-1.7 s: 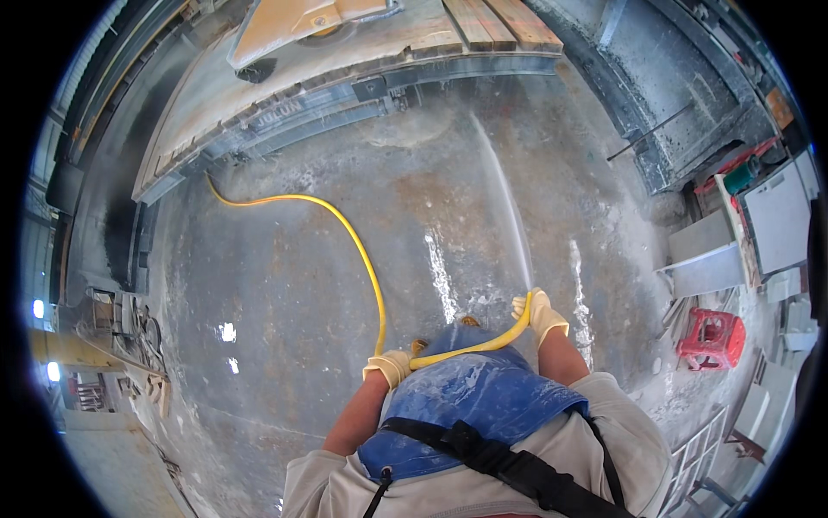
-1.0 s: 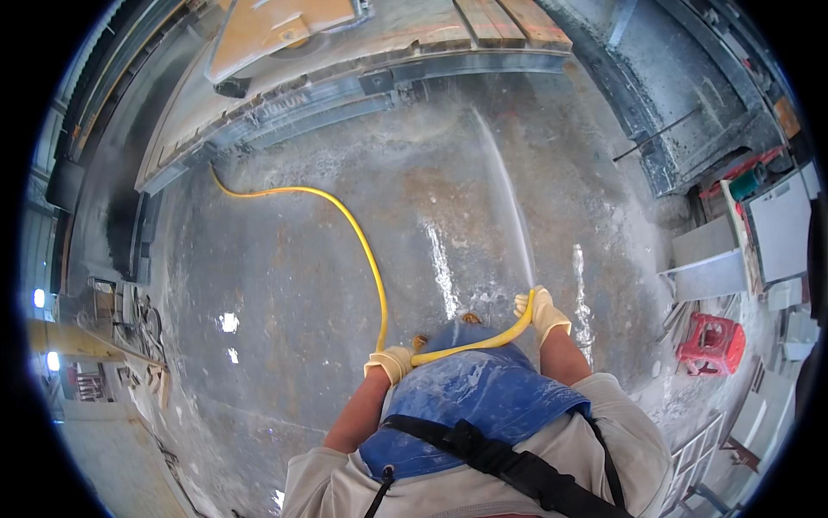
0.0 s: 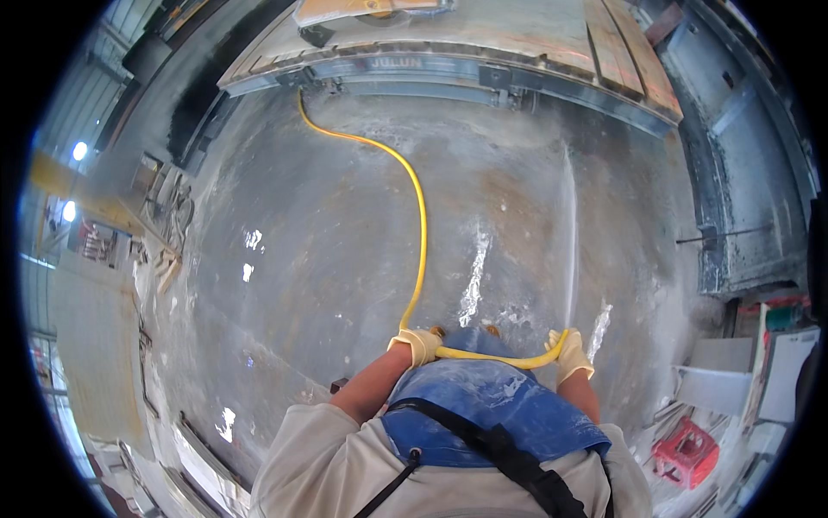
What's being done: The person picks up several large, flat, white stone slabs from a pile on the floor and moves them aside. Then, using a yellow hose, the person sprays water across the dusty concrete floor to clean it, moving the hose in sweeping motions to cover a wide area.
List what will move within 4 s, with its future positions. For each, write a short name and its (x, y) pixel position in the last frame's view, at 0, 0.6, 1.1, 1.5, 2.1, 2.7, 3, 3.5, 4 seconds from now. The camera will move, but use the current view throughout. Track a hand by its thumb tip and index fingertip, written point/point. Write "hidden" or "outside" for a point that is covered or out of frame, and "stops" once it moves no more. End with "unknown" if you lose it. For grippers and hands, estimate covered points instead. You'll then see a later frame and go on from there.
right hand: (569, 329)/(553, 332) (562, 317)/(545, 325) (555, 304)/(537, 315) (553, 292)/(535, 307) (547, 287)/(533, 298) stops

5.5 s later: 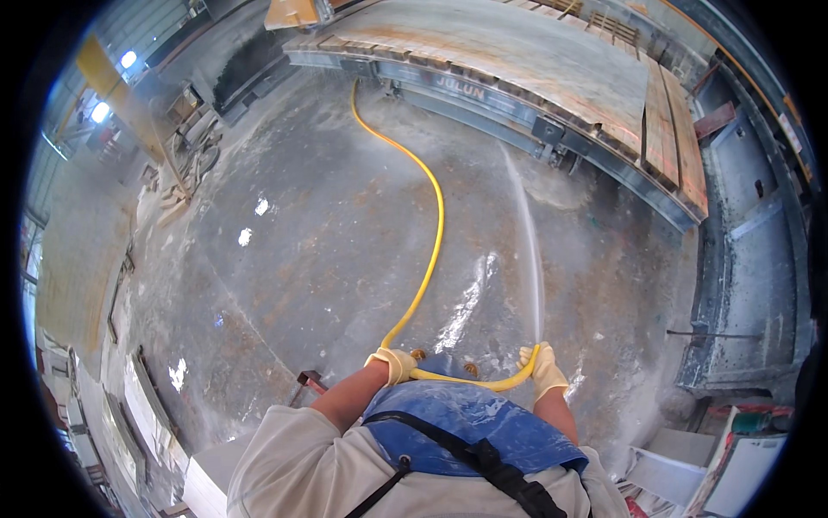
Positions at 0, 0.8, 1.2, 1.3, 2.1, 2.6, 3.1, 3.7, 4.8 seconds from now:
yellow hose: (453, 381) (453, 380) (449, 381) (450, 383) (440, 384) (444, 418) (495, 433) (533, 424) (566, 385)
left hand: (413, 378)/(408, 374) (412, 376)/(405, 373) (411, 373)/(405, 370) (413, 373)/(407, 369) (420, 356)/(413, 349) (455, 392)/(452, 385) (505, 409)/(502, 404) (542, 399)/(536, 393) (567, 358)/(560, 350)
right hand: (541, 343)/(524, 349) (542, 349)/(524, 354) (542, 366)/(523, 366) (542, 374)/(522, 373) (510, 421)/(498, 409) (484, 491)/(478, 477) (520, 494)/(518, 481) (556, 484)/(553, 470) (596, 439)/(587, 430)

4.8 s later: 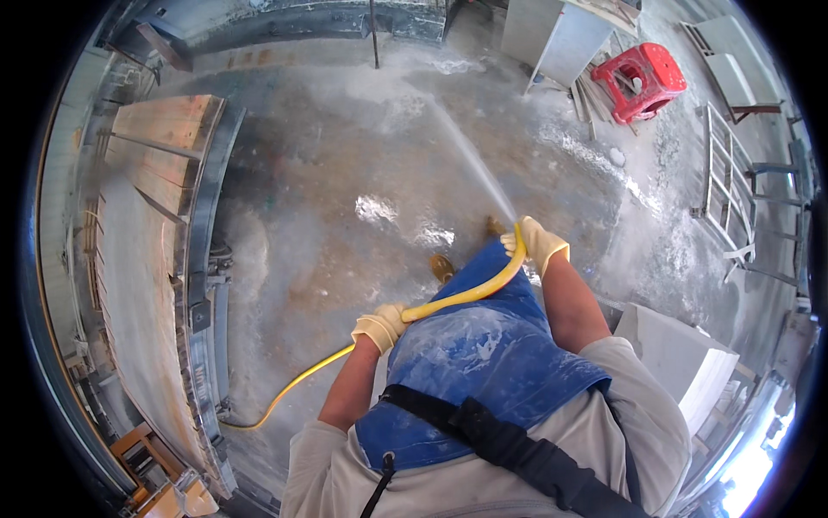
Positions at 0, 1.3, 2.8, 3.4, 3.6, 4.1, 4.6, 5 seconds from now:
yellow hose: (448, 302) (456, 288) (444, 282) (449, 291) (452, 290) (452, 299) (459, 315) (454, 319)
left hand: (414, 319)/(408, 318) (417, 302)/(412, 303) (398, 300)/(396, 299) (404, 306)/(400, 306) (406, 304)/(400, 305) (405, 310)/(399, 308) (412, 306)/(410, 306) (406, 311)/(403, 310)
right hand: (519, 225)/(506, 239) (547, 220)/(528, 229) (528, 211)/(506, 218) (523, 238)/(509, 238) (522, 238)/(507, 240) (534, 261)/(515, 264) (556, 302)/(536, 300) (553, 307)/(533, 305)

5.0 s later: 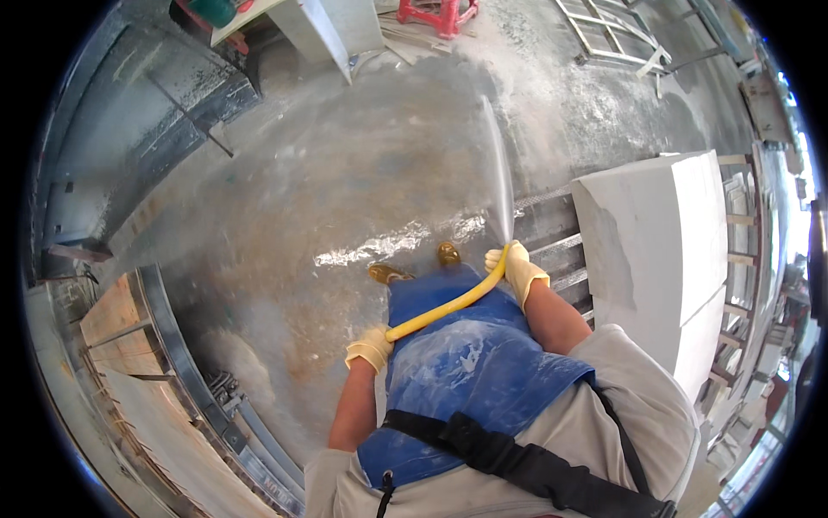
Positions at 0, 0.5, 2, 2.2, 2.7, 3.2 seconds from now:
right hand: (512, 243)/(493, 254) (524, 239)/(500, 253) (533, 258)/(509, 267) (534, 257)/(511, 264) (538, 251)/(519, 255) (543, 244)/(529, 245)

